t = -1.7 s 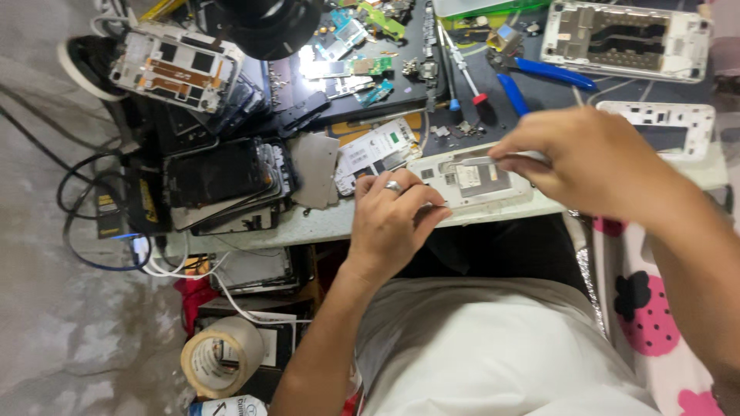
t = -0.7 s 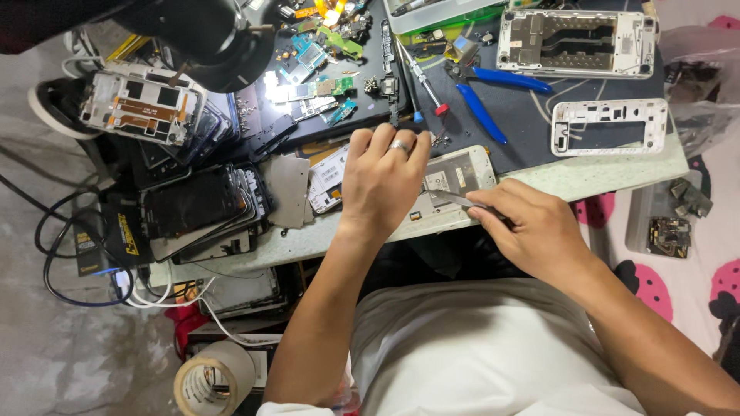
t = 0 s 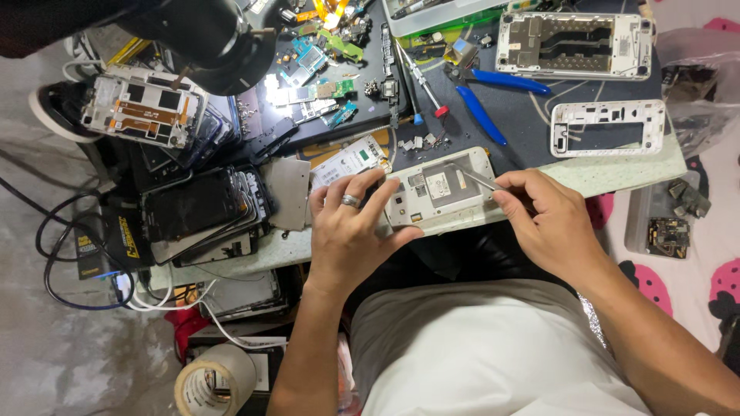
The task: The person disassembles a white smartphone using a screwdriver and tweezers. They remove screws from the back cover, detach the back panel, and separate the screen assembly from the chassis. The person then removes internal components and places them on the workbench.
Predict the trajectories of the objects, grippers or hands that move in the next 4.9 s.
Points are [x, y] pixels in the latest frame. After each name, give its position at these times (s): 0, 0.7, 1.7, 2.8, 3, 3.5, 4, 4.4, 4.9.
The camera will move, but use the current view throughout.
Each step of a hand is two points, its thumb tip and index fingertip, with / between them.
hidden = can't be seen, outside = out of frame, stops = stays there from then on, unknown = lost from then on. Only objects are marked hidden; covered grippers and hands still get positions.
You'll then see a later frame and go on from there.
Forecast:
white smartphone chassis: [439, 188] [443, 195] [432, 212] [446, 170] [445, 181] [453, 192] [436, 181] [416, 181] [422, 178]
metal tweezers: [491, 186] [480, 192] [472, 195] [493, 176] [498, 181] [492, 195] [475, 214] [481, 177] [482, 191]
left hand: [418, 234]/[394, 183] [421, 232]/[416, 168] [439, 257]/[392, 156] [418, 183]/[399, 134] [416, 188]/[400, 141] [425, 193]/[407, 146] [449, 208]/[413, 143] [396, 183]/[414, 149] [400, 173]/[414, 148]
right hand: [499, 194]/[501, 182] [466, 227]/[476, 178] [451, 259]/[465, 185] [450, 223]/[487, 167] [477, 201]/[490, 181] [485, 214]/[484, 208] [449, 233]/[457, 213] [481, 191]/[477, 172] [459, 206]/[462, 196]

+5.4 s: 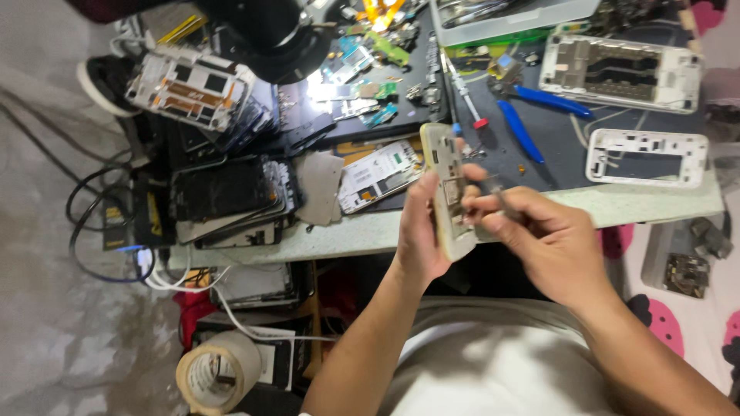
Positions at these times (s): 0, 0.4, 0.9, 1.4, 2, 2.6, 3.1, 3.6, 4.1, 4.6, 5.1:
white smartphone chassis: [447, 192] [450, 182] [456, 185] [453, 184] [445, 189] [453, 190] [460, 195] [459, 203] [444, 197] [446, 192] [500, 188]
metal tweezers: [504, 202] [510, 211] [504, 215] [490, 215] [506, 168] [481, 170] [483, 173] [551, 150] [556, 127] [563, 152] [563, 152]
left hand: [427, 171]/[457, 146] [414, 164]/[466, 137] [420, 165]/[472, 141] [418, 164]/[471, 138] [412, 169]/[460, 149] [419, 172]/[468, 158] [426, 173]/[473, 161] [426, 171]/[464, 160] [407, 170]/[444, 160] [400, 172]/[423, 157] [458, 216]/[410, 167]
right hand: [491, 220]/[479, 206] [500, 224]/[493, 210] [495, 227]/[487, 215] [489, 232]/[485, 216] [509, 179]/[507, 156] [498, 183]/[484, 161] [488, 188]/[481, 164] [553, 162]/[561, 152] [553, 144]/[561, 129] [526, 216]/[495, 182] [542, 203]/[530, 184]

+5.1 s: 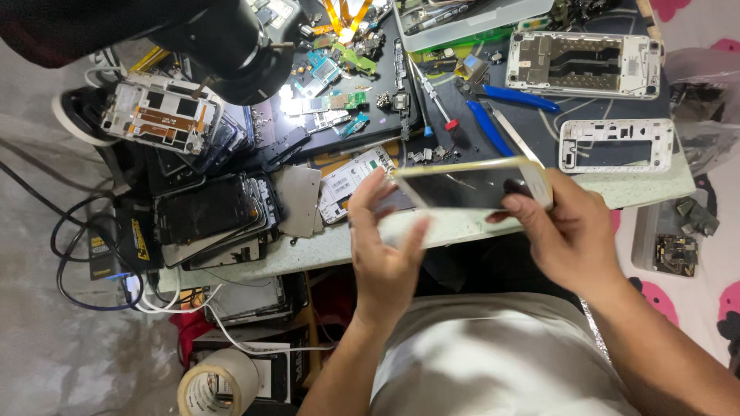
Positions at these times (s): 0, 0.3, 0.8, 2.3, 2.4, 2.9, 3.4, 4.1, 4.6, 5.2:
white smartphone chassis: [472, 187] [457, 226] [437, 216] [445, 223] [445, 222] [445, 223] [447, 224] [447, 226] [450, 224] [443, 218]
phone screen panel with orange flex cable: [468, 190] [452, 228] [436, 217] [444, 224] [444, 224] [444, 224] [446, 226] [446, 227] [449, 226] [442, 219]
metal-handled pry knife: hidden hidden hidden hidden hidden hidden [422, 136] [402, 152] [586, 116] [534, 218]
left hand: [429, 219]/[381, 173] [466, 258]/[432, 189] [453, 245]/[410, 180] [452, 254]/[426, 190] [452, 254]/[426, 190] [453, 258]/[425, 190] [453, 257]/[427, 191] [454, 258]/[427, 192] [455, 257]/[433, 193] [456, 253]/[421, 188]
right hand: [513, 200]/[501, 182] [468, 232]/[458, 224] [553, 147]/[557, 146] [464, 152]/[460, 145] [448, 150]/[446, 138] [430, 147]/[422, 140] [424, 148]/[428, 141] [434, 152]/[435, 143] [603, 97]/[614, 96] [530, 182]/[517, 172]

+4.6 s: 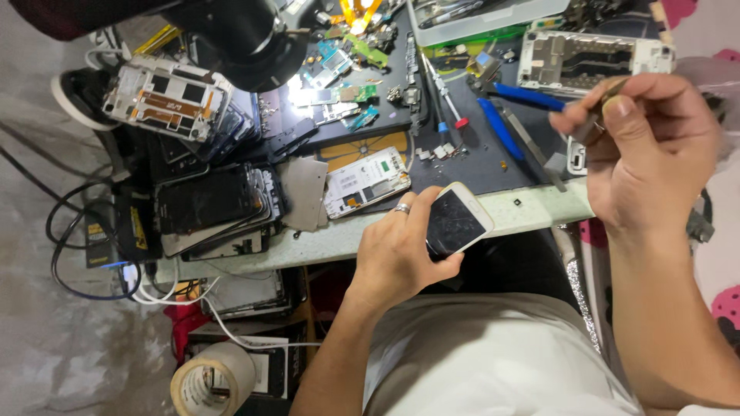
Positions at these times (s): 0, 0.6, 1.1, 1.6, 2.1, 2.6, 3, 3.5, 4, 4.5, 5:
white smartphone chassis: [454, 222] [447, 215] [444, 211] [451, 212] [572, 235] [463, 207] [462, 206] [461, 205] [470, 208] [486, 208] [489, 213]
phone screen panel with orange flex cable: [453, 223] [446, 216] [443, 212] [450, 213] [570, 236] [462, 209] [461, 207] [460, 206] [468, 209] [482, 212] [482, 219]
metal-handled pry knife: [595, 116] [537, 217] [520, 232] [581, 204] [577, 200] [573, 196] [575, 199] [569, 215] [588, 185] [634, 209] [637, 221]
left hand: [458, 255]/[438, 190] [459, 251]/[426, 184] [466, 242]/[419, 178] [472, 245]/[428, 181] [572, 286]/[531, 213] [485, 240]/[435, 172] [485, 236]/[432, 170] [484, 236]/[432, 170] [488, 237]/[439, 170] [491, 229]/[456, 162] [512, 235]/[464, 181]
right hand: [613, 97]/[624, 95] [534, 181]/[521, 171] [519, 212]/[508, 176] [526, 195]/[509, 184] unknown

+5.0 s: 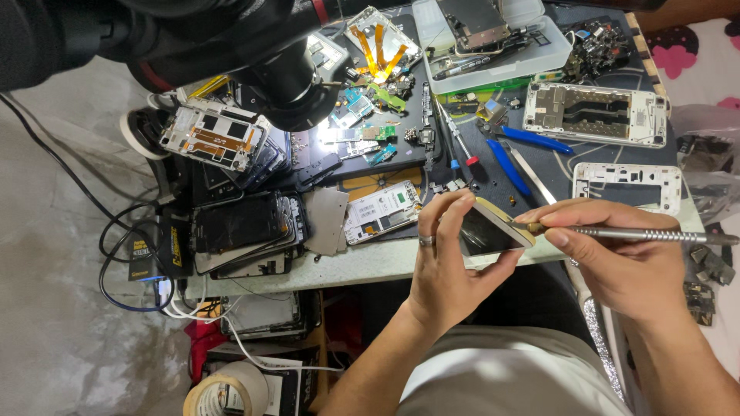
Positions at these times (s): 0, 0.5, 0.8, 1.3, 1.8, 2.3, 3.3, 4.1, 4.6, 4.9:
white smartphone chassis: [491, 225] [489, 230] [486, 232] [479, 239] [474, 236] [467, 227] [454, 234] [448, 209] [436, 208] [435, 205]
phone screen panel with orange flex cable: [486, 231] [485, 238] [484, 244] [478, 248] [470, 245] [463, 241] [449, 248] [437, 222] [419, 216] [420, 216]
metal-handled pry knife: [630, 233] [619, 238] [609, 236] [600, 240] [594, 258] [598, 227] [561, 320] [576, 251] [545, 266] [543, 268]
left hand: [515, 248]/[466, 196] [510, 254]/[472, 210] [505, 255]/[482, 223] [500, 255]/[478, 228] [493, 248]/[466, 221] [488, 241]/[474, 222] [479, 253]/[451, 233] [469, 231]/[447, 203] [439, 206]/[404, 173] [428, 207]/[397, 170]
right hand: [556, 237]/[549, 222] [549, 246]/[544, 230] [544, 245]/[537, 230] [533, 244]/[525, 230] [533, 258]/[528, 241] [529, 234]/[521, 224] [497, 274]/[503, 257] [516, 241]/[516, 229] [488, 253]/[489, 242] [485, 255]/[488, 243]

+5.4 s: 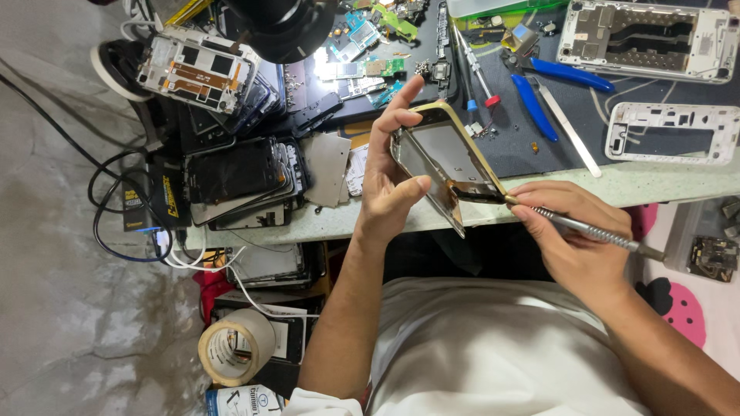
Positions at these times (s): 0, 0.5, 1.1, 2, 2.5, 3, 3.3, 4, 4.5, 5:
white smartphone chassis: [454, 154] [449, 149] [451, 161] [463, 145] [489, 138] [517, 135] [525, 140] [512, 163] stops
phone screen panel with orange flex cable: [428, 185] [429, 178] [434, 187] [430, 179] [431, 180] [424, 183] [427, 177] [391, 175] [404, 173] [252, 164]
metal-handled pry knife: [584, 228] [591, 203] [514, 144] [502, 132] hidden hidden hidden hidden hidden hidden
left hand: [428, 181]/[416, 118] [426, 169]/[399, 100] [432, 173]/[399, 106] [419, 178]/[404, 104] [422, 154]/[423, 128] [412, 155]/[416, 136] [409, 160]/[410, 135] [357, 195]/[332, 158] [381, 215]/[365, 182] [267, 199]/[261, 200]
right hand: [519, 208]/[525, 198] [545, 193]/[545, 191] [511, 171]/[536, 173] [504, 168]/[502, 151] [531, 152]/[524, 145] [560, 146]/[550, 139] [571, 152]/[561, 143] [555, 171]/[545, 163] [553, 165]/[548, 155] [555, 169]/[548, 163]

